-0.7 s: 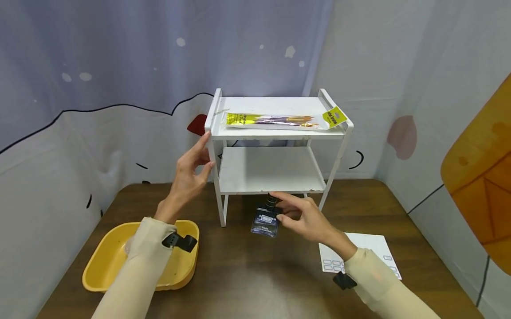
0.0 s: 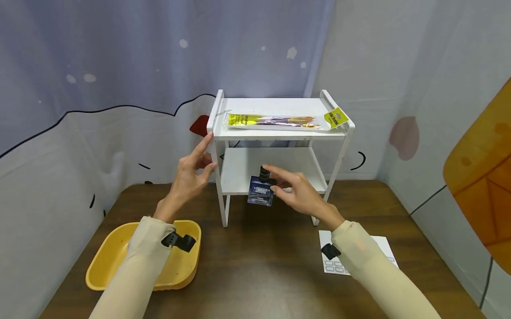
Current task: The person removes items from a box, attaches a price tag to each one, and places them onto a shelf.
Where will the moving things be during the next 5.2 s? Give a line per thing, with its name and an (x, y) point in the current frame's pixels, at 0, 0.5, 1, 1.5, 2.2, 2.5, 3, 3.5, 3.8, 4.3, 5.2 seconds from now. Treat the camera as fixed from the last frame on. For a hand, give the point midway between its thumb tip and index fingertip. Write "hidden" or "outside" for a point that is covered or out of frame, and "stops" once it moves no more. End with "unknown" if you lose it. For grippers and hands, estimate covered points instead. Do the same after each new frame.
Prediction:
dark blue perfume bottle: (261, 189) (255, 176) (252, 170) stops
left hand: (213, 151) (212, 151) (212, 151) (212, 151) (202, 160) (184, 179) (135, 220) (117, 240) (116, 242) (115, 244) (115, 247)
right hand: (266, 177) (258, 165) (253, 160) (253, 158) (263, 160) (257, 171) (214, 205) (174, 221) (160, 227) (142, 238) (130, 242)

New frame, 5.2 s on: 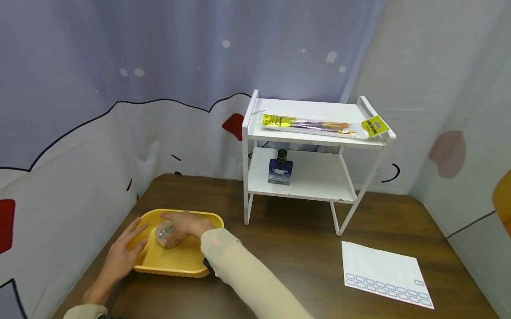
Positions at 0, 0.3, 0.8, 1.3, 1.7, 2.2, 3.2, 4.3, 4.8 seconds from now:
small round clear container: (168, 234) (167, 234) (172, 238) (176, 242) (185, 233) (200, 240) (277, 261) (280, 265) (284, 261)
right hand: (160, 227) (162, 230) (169, 235) (174, 237) (183, 231) (199, 237) (274, 258) (279, 263) (292, 257)

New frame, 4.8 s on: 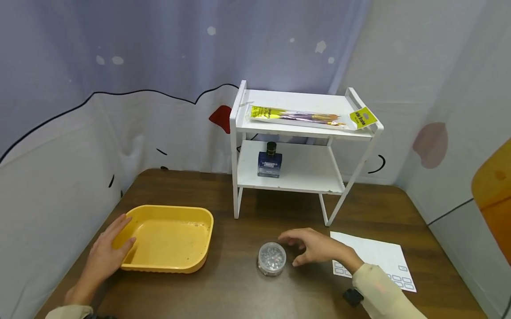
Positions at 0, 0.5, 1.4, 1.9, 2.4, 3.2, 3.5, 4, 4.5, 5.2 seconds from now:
white sheet of blue-bordered labels: (372, 261) (372, 261) (372, 261) (372, 261) (373, 261) (358, 252) (351, 244) (336, 239) (326, 231) (317, 233)
small price sticker: (402, 269) hidden hidden hidden hidden (396, 265) (388, 260) (373, 257) (362, 247) (348, 251)
left hand: (134, 225) (134, 221) (245, 228) (313, 252) (328, 252) (326, 236) (319, 227) (306, 226) (294, 217) (284, 212)
right hand: (282, 250) (320, 242) (381, 251) (382, 253) (384, 257) (378, 243) (372, 237) (358, 233) (353, 222) (343, 230)

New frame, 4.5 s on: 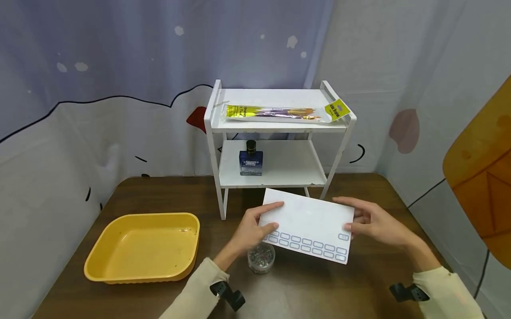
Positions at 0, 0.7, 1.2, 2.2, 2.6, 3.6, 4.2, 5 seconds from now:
white sheet of blue-bordered labels: (307, 225) (299, 227) (294, 221) (271, 207) (269, 211) (266, 207) stops
small price sticker: (343, 237) (332, 242) (320, 238) (294, 229) (296, 229) (294, 227) (293, 226) hidden
left hand: (278, 214) (269, 209) (282, 215) (291, 225) (292, 225) (290, 225) stops
right hand: (335, 213) (326, 221) (317, 219) (295, 208) stops

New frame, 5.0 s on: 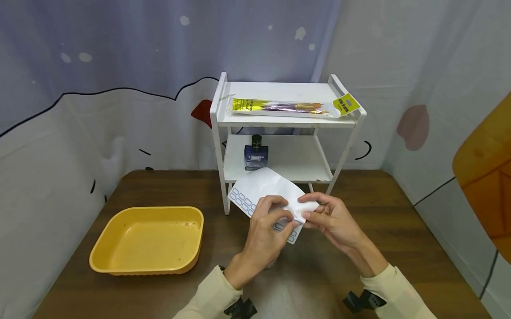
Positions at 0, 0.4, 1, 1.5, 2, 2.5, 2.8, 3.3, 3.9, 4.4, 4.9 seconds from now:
white sheet of blue-bordered labels: (272, 201) (273, 201) (274, 201) (273, 200) (272, 198) (273, 197) (274, 194) (278, 197) (284, 188) stops
left hand: (292, 220) (295, 221) (294, 222) (293, 224) (291, 227) (289, 230) (290, 229) (293, 236) (296, 230) stops
right hand: (298, 208) (299, 206) (300, 208) (297, 207) (295, 209) (296, 212) (298, 212) (299, 220) (301, 218) stops

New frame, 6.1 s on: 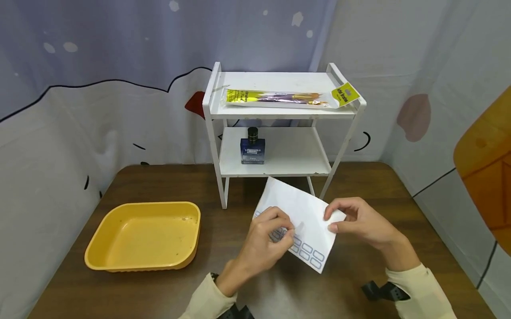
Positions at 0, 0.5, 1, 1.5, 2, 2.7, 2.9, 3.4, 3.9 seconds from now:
white sheet of blue-bordered labels: (299, 221) (324, 246) (345, 246) (356, 248) stops
small price sticker: (299, 228) (295, 227) (289, 229) (282, 236) (278, 232) (269, 234) (269, 233) (263, 226) (252, 221)
left hand: (290, 231) (284, 231) (280, 232) (272, 238) (270, 234) (260, 238) (260, 237) (255, 230) (247, 224)
right hand: (326, 223) (351, 236) (363, 237) (371, 232) (323, 218) (298, 231) (299, 232) (270, 238) (259, 244)

